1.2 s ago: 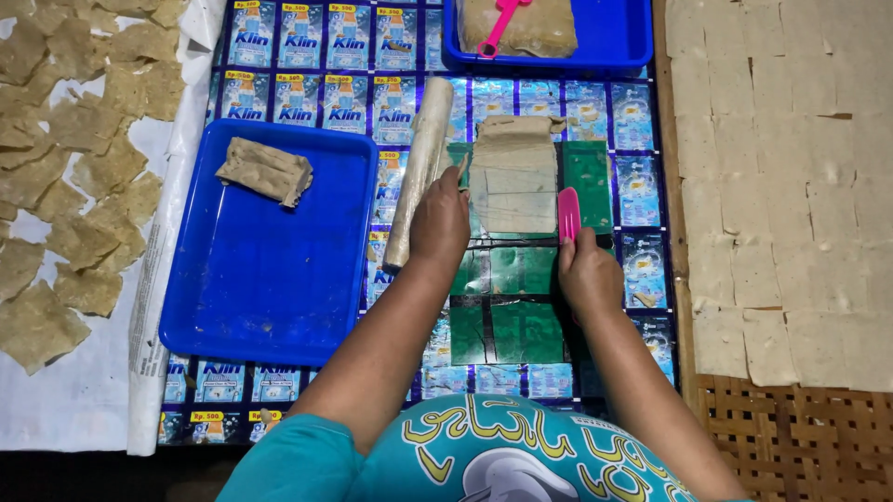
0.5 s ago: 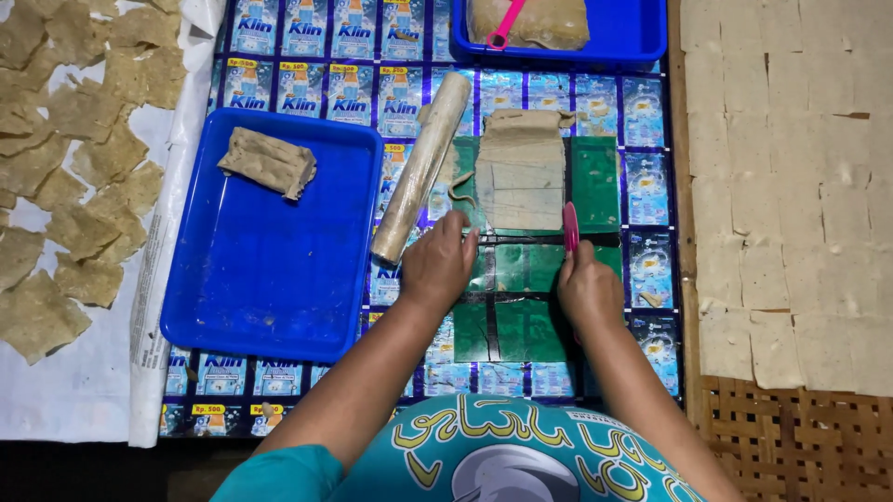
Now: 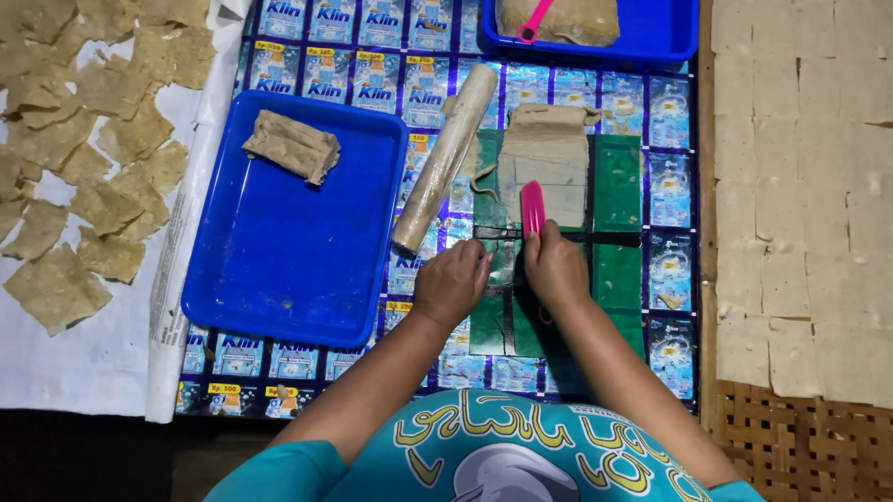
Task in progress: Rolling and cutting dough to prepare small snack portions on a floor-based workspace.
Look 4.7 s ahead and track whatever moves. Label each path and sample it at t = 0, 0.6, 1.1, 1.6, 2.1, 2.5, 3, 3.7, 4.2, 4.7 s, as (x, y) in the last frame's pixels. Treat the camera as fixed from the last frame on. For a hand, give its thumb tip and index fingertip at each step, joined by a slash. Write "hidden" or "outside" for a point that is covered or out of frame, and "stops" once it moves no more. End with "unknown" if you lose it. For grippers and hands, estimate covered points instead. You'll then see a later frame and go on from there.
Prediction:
pink plastic spatula: (533, 226) (526, 222) (549, 260) (638, 251) (631, 222) (620, 228) (642, 245) stops
thin square of dough: (555, 205) (555, 205) (555, 205) (555, 205) (561, 194) (528, 187) (564, 216) (732, 352) outside outside
left hand: (489, 256)/(478, 254) (488, 257)/(478, 253) (487, 256)/(477, 256) (544, 231)/(542, 211) (565, 207)/(564, 199) (519, 165)/(517, 166) (532, 187)/(530, 186) (665, 344)/(652, 343) (810, 449)/(845, 399) (821, 440)/(843, 386)
right hand: (533, 237)/(542, 243) (524, 234)/(532, 238) (550, 283)/(555, 276) (642, 259)/(640, 253) (644, 230)/(616, 223) (605, 254)/(616, 223) (615, 217)/(587, 209) (760, 361)/(755, 340) outside outside

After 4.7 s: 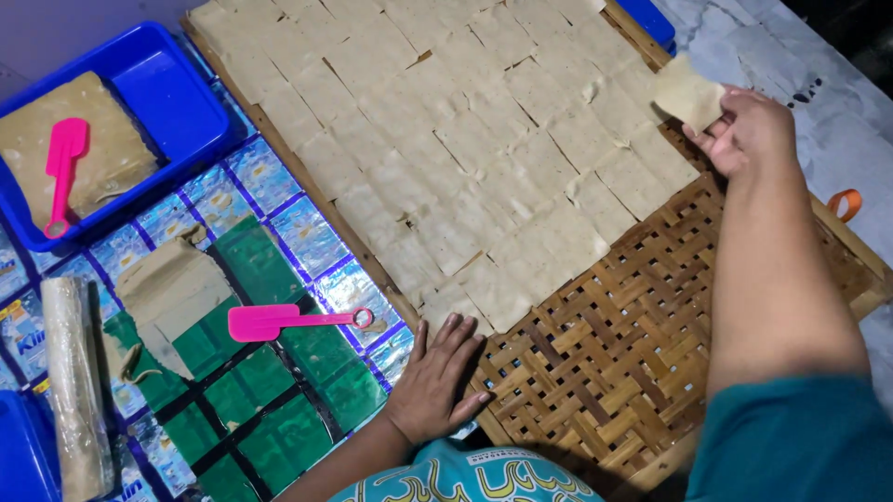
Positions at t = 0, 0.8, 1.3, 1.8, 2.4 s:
thin square of dough: (688, 93) (697, 131) (690, 144) (690, 144) hidden
left hand: (489, 393)/(478, 334) (491, 388)/(479, 332) (486, 392)/(476, 337) (449, 408)/(445, 365) (222, 437)/(169, 421)
right hand: (727, 98)/(726, 84) (732, 128)/(726, 119) (751, 148)/(744, 152) (459, 256)/(464, 253) (323, 323)/(328, 313)

